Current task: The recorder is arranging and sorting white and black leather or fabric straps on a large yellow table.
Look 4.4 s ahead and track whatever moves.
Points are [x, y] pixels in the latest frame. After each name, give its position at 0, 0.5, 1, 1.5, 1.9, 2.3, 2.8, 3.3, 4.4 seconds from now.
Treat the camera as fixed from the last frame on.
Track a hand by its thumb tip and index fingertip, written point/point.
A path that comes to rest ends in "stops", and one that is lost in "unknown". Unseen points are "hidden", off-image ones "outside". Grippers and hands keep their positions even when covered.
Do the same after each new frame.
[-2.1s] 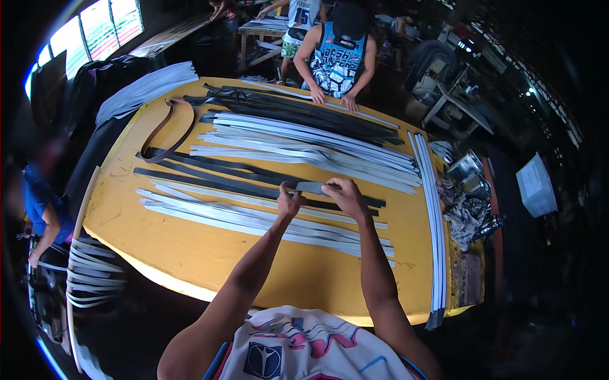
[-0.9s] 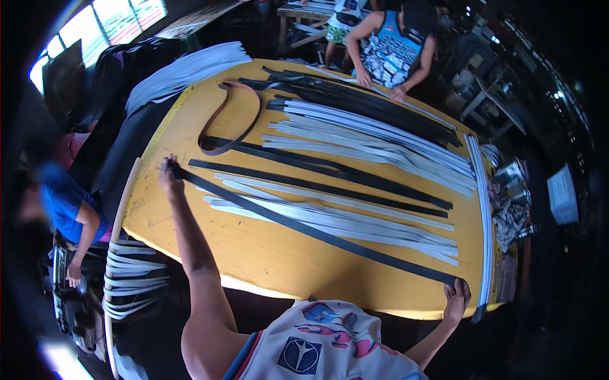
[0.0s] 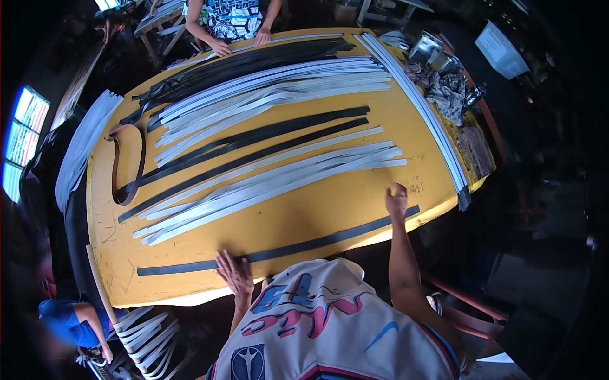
black strap: [284, 251] [284, 251] [284, 251] [284, 251] [284, 251] [284, 251] [284, 251] [284, 251] [287, 238]
white strap: [262, 163] [262, 163] [247, 163] [240, 151] [253, 150] [264, 179] [270, 221] [407, 231] [407, 337]
left hand: [245, 260]/[224, 250] [293, 254]/[279, 239] [300, 242]/[283, 230] [281, 219]/[271, 215] [219, 159]/[242, 155] [152, 181]/[154, 176] [102, 215]/[110, 210] [420, 298]/[417, 292] [258, 252]/[255, 239]
right hand: [386, 188]/[393, 185] [333, 139]/[329, 130] [335, 140]/[334, 136] [333, 115]/[331, 112] [344, 145]/[332, 138] [405, 212]/[400, 205] [449, 253]/[448, 244] [408, 296]/[384, 287] [438, 369]/[442, 367]

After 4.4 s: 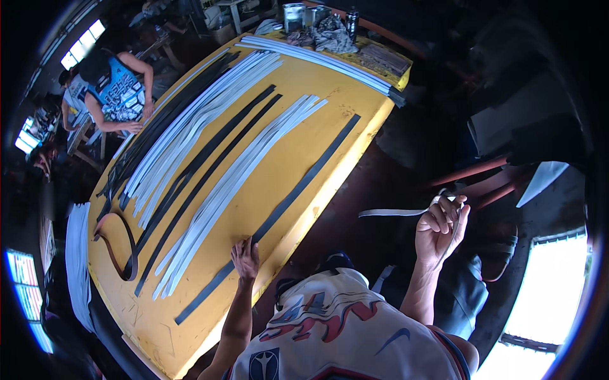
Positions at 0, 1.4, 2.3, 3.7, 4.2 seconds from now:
black strap: [273, 218] [270, 238] [248, 263] [249, 263] [253, 261]
white strap: [419, 212] [218, 356] [222, 299] hidden hidden
left hand: [257, 246]/[248, 236] [227, 304]/[219, 297] [214, 324]/[206, 316] [215, 316]/[205, 310] [213, 316]/[202, 318]
right hand: [468, 208]/[466, 199] [311, 300]/[298, 289] [215, 312]/[217, 307] unknown

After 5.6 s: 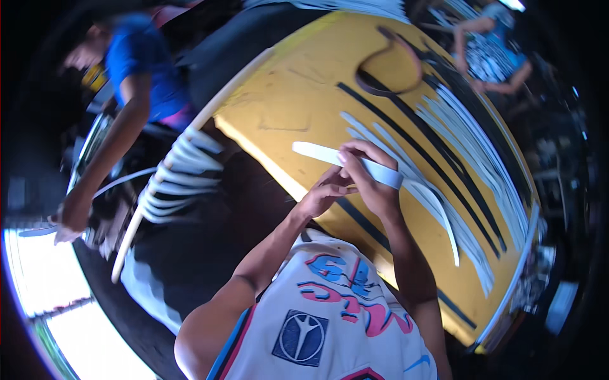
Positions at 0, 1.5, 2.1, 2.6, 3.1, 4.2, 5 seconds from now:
white strap: [409, 183] hidden hidden [379, 174] stops
white strap: hidden hidden [226, 210] [224, 201] [202, 240] [198, 307] [220, 276]
left hand: [338, 183]/[350, 160] [257, 236]/[253, 235] [249, 216]/[248, 216] [235, 213]/[230, 209] [192, 275]/[186, 253] [203, 378]/[183, 355] [205, 308]/[215, 300]
right hand: [336, 155]/[336, 149] [310, 207]/[312, 202] [309, 200]/[309, 196] [312, 207]/[312, 202] [289, 224]/[288, 221] [211, 260]/[211, 272] [210, 262]/[184, 246]

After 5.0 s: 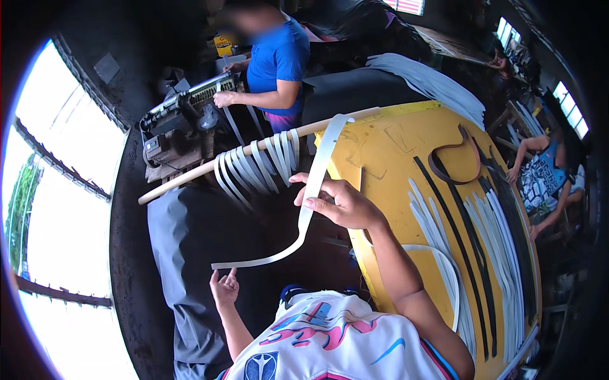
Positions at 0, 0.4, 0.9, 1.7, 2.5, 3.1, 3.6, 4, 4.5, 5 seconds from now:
white strap: [305, 217] [282, 199] [279, 212] [281, 216] [306, 283] [310, 267] [321, 263] [300, 236] [305, 241] [304, 234]
left hand: [218, 269]/[228, 271] [231, 211]/[226, 201] [277, 196]/[267, 188] [234, 198]/[234, 203] [261, 199]/[280, 186] [253, 198]/[266, 164] [249, 196]/[272, 165] [257, 201]/[279, 165] [273, 220]/[287, 188] [278, 210]/[295, 184]
right hand: [309, 201]/[297, 180] [288, 219]/[267, 197] [289, 226]/[278, 208] [298, 227]/[283, 208] [337, 260]/[312, 259] [333, 259]/[313, 254] [335, 276]/[319, 232] [347, 211]/[352, 194] [305, 217]/[312, 198] [350, 192]/[349, 174]

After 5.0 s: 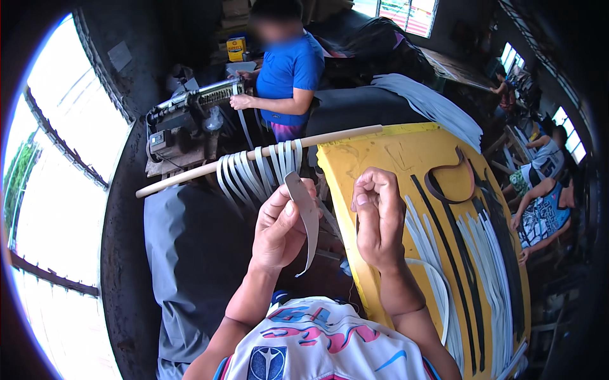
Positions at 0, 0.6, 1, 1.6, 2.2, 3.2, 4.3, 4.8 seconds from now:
white strap: [312, 233] [315, 227] [322, 229] [318, 229] [317, 228] [253, 222] [273, 216] [411, 286]
left hand: [290, 208]/[306, 185] [296, 203]/[313, 181] [303, 200]/[321, 182] [305, 208]/[316, 183] [302, 204]/[315, 182] [171, 160]/[194, 129] [156, 97]/[166, 86] [301, 101]/[310, 99]
right hand: [356, 197]/[358, 180] [324, 189]/[323, 169] [329, 186]/[322, 166] [326, 197]/[325, 171] [334, 180]/[333, 154] [320, 242]/[315, 228] [350, 300]/[352, 285] outside/[461, 375]

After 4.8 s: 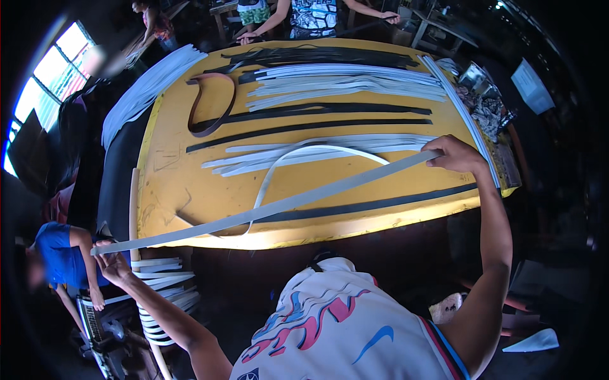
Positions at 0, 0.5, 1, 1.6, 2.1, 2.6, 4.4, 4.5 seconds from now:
white strap: [270, 171] [270, 171] [270, 171] [270, 171] [270, 171] [270, 188] [354, 254] [366, 269]
white strap: [281, 206] [323, 154] [331, 128] [335, 148] [332, 145] [332, 145] hidden hidden
left hand: [94, 258]/[93, 248] [134, 148]/[135, 141] [170, 147]/[171, 140] [198, 173]/[197, 169] [179, 231]/[179, 228] [210, 233]/[208, 229] [240, 231]/[234, 229] [250, 234]/[245, 230]
right hand: [427, 165]/[421, 157] [445, 144]/[444, 140] [447, 134]/[446, 128] [444, 145]/[442, 137] [388, 157]/[389, 152] [320, 162]/[320, 156] [486, 298]/[486, 297] [483, 316]/[483, 316]

